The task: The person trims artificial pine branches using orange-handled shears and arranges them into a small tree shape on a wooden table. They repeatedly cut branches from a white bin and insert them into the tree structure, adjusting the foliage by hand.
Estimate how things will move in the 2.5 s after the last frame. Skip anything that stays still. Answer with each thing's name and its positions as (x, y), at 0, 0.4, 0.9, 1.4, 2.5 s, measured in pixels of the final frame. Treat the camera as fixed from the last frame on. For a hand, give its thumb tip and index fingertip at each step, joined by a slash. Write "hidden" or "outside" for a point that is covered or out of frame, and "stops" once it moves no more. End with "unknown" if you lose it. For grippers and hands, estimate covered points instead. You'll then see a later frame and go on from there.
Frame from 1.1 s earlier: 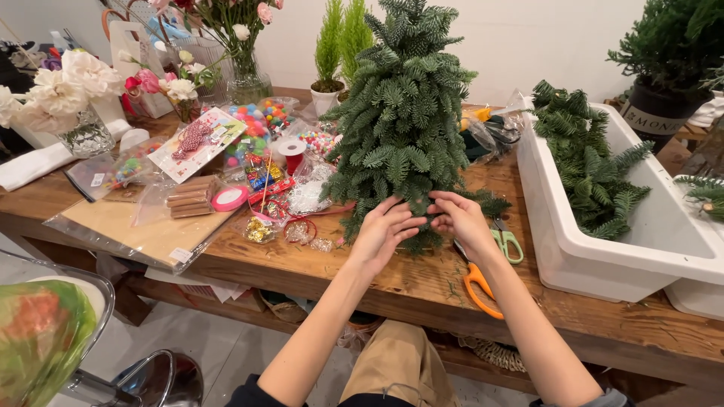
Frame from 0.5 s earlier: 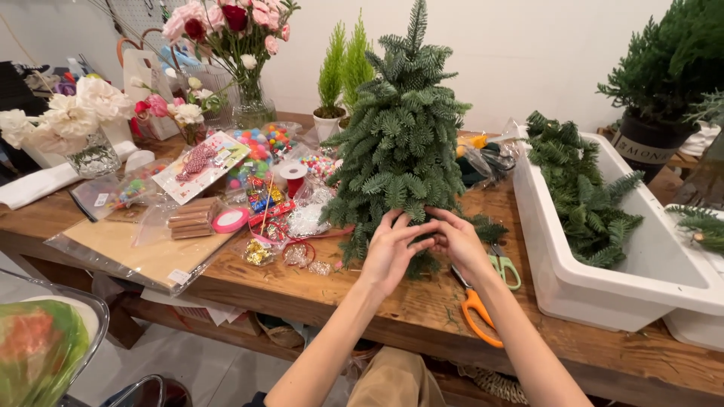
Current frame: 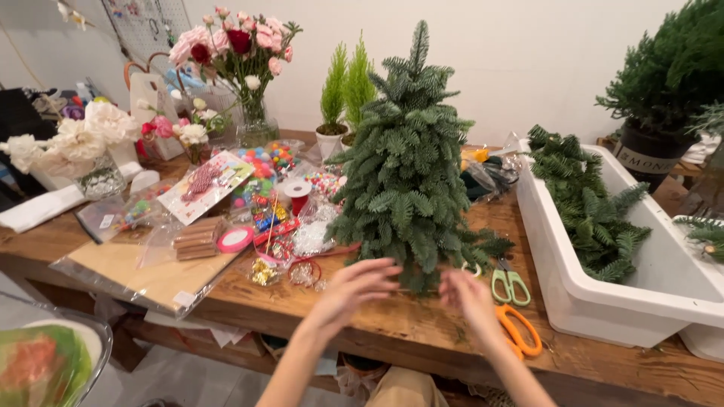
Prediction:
left hand: (383, 278)/(395, 263) (322, 243)/(339, 244) (324, 206)/(331, 213) (338, 219)/(342, 236) (314, 208)/(318, 199)
right hand: (451, 278)/(441, 281) (455, 280)/(453, 279) (442, 244)/(439, 239) (447, 231)/(441, 235) (513, 284)/(503, 271)

